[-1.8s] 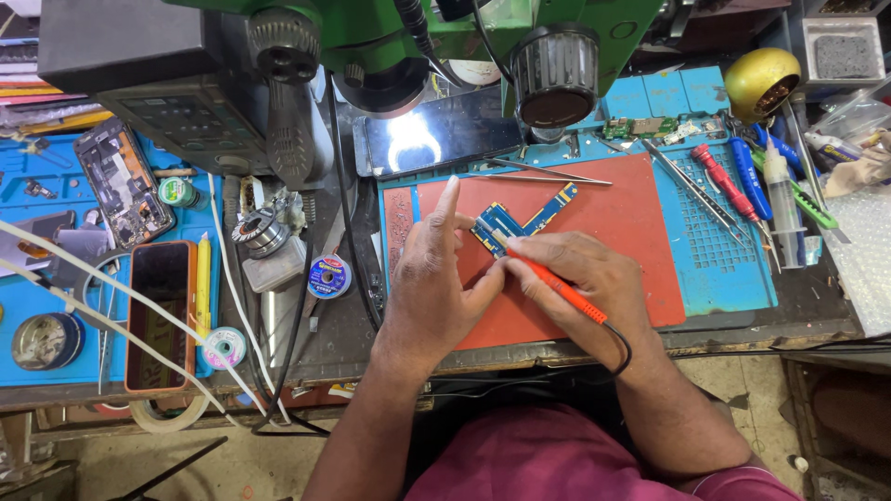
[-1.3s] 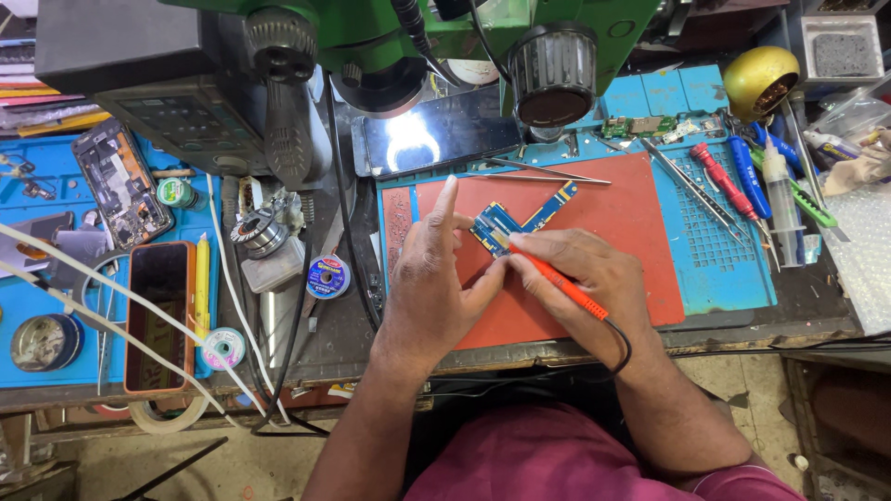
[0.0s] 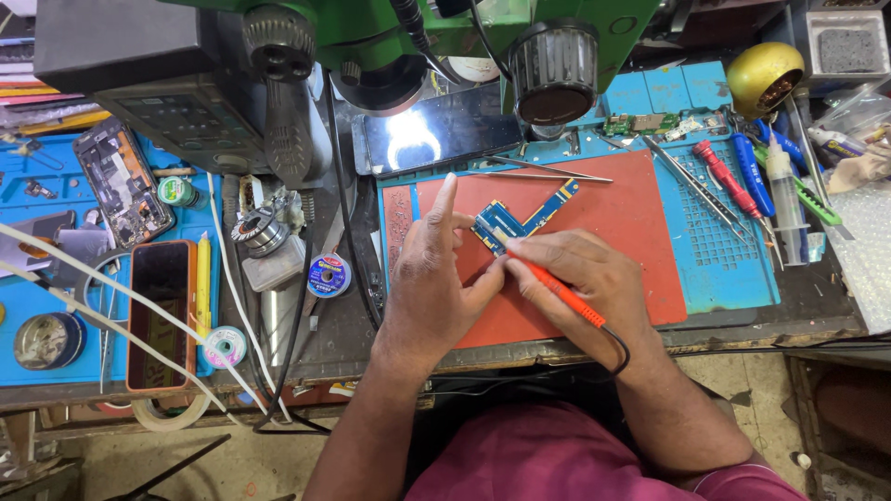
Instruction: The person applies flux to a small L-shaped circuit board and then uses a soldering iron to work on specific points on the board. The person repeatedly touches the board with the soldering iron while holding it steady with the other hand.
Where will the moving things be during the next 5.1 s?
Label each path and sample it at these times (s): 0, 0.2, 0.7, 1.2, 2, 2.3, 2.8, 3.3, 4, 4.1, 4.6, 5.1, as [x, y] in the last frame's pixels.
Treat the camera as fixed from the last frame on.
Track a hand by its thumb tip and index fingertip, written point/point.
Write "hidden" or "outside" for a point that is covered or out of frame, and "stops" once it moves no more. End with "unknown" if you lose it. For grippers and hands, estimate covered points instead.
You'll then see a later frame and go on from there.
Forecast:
orange-handled soldering iron: [557, 288] [557, 288] [563, 284] [560, 289] [563, 289] [564, 289] [573, 287] [566, 293] [576, 288] [569, 294] [605, 294] [608, 306]
right hand: [520, 270]/[517, 243] [521, 270]/[518, 243] [523, 269]/[521, 240] [522, 270]/[519, 243] [525, 269]/[521, 244] [527, 270]/[524, 243] [527, 271]/[527, 245] [529, 272]/[529, 243] [530, 273]/[527, 245] [530, 271]/[528, 244] [555, 265]/[559, 240] [568, 276]/[568, 253]

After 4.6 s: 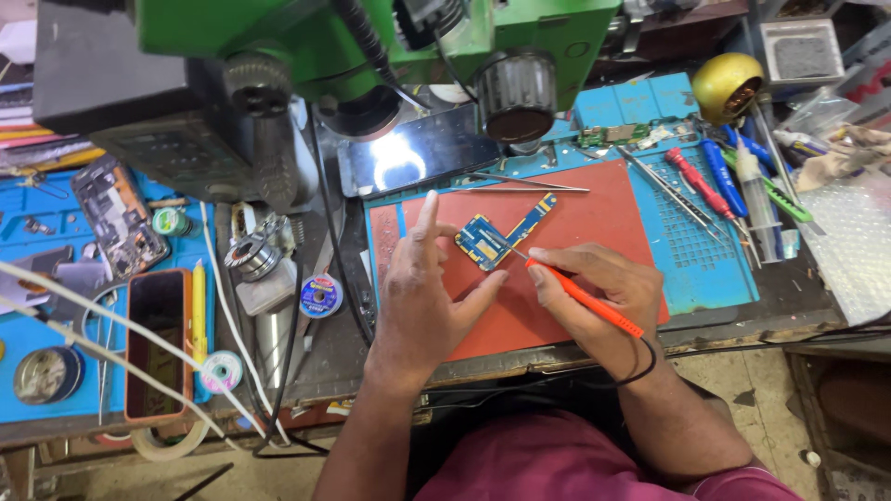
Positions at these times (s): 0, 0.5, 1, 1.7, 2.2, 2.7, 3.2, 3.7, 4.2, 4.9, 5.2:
right hand: [536, 273]/[538, 248] [549, 282]/[547, 260] [542, 289]/[539, 268] stops

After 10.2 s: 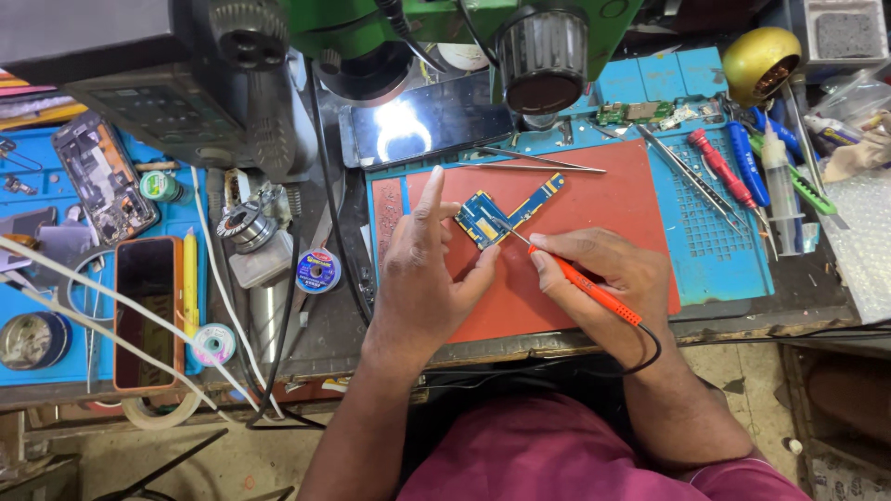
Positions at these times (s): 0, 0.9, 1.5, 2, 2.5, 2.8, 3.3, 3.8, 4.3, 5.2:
orange-handled soldering iron: [585, 284] [569, 292] [576, 293] [585, 301] [579, 303] [578, 300] [580, 302] [586, 300] [580, 302] [579, 302]
blue L-shaped circuit board: [498, 217] [501, 226] [509, 228] [518, 232] stops
left hand: [492, 252]/[435, 166] [491, 258]/[436, 173] [499, 261]/[448, 172] [501, 266]/[455, 173] [508, 267]/[491, 163] [504, 271]/[504, 161] [497, 272]/[495, 159] [501, 267]/[497, 209] stops
right hand: [540, 261]/[538, 236] [532, 277]/[529, 251] [533, 278]/[533, 252] [539, 277]/[541, 254] [541, 279]/[542, 253] [543, 280]/[542, 254] [540, 278]/[542, 254] [542, 272]/[542, 251] [542, 269]/[542, 248] [539, 282]/[542, 257]

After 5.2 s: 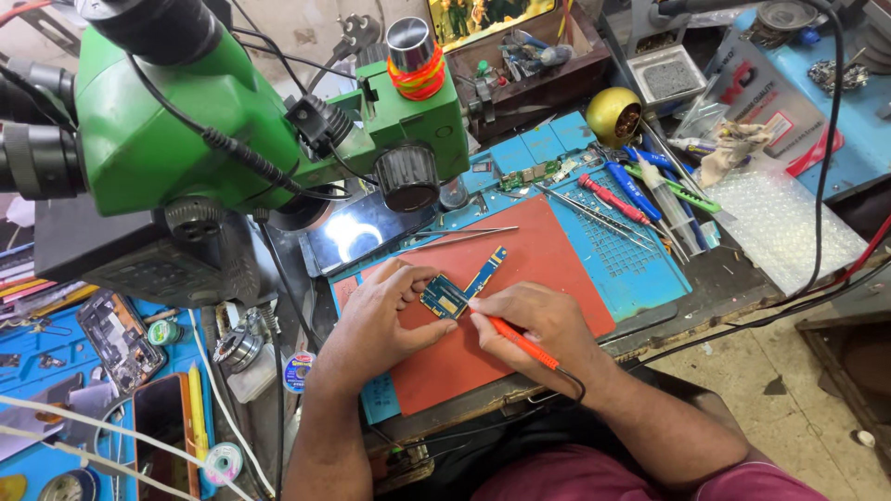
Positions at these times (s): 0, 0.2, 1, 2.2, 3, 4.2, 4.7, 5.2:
orange-handled soldering iron: [517, 338] [521, 340] [540, 336] [538, 342] [528, 343] [525, 341] [525, 337] [518, 340]
right hand: [480, 330]/[476, 308] [483, 327]/[480, 308] [498, 319]/[493, 304] [496, 323]/[490, 305] [488, 325]/[481, 306] [484, 325]/[478, 306] stops

